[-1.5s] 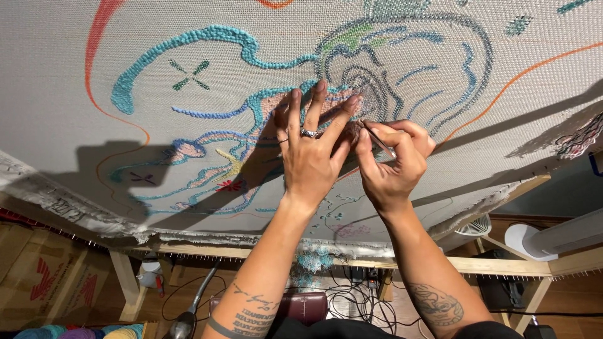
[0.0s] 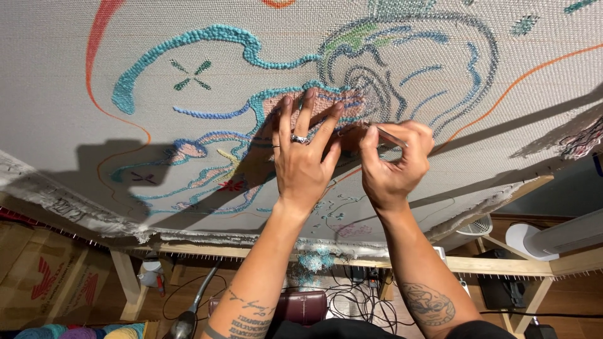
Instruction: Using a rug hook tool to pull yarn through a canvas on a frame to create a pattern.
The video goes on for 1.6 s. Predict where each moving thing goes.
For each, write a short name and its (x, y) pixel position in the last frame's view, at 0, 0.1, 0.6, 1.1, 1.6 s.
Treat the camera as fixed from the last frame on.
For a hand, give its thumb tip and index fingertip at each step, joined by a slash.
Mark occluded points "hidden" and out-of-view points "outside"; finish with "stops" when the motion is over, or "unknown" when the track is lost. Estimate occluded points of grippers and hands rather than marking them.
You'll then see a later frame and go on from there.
slim metal hook tool: (385, 136) (393, 141) (382, 134) (379, 138) (401, 146)
right hand: (373, 125)/(378, 127) (376, 128)/(383, 133) (365, 122)/(373, 126) (362, 127)/(372, 132) (384, 130)/(390, 134)

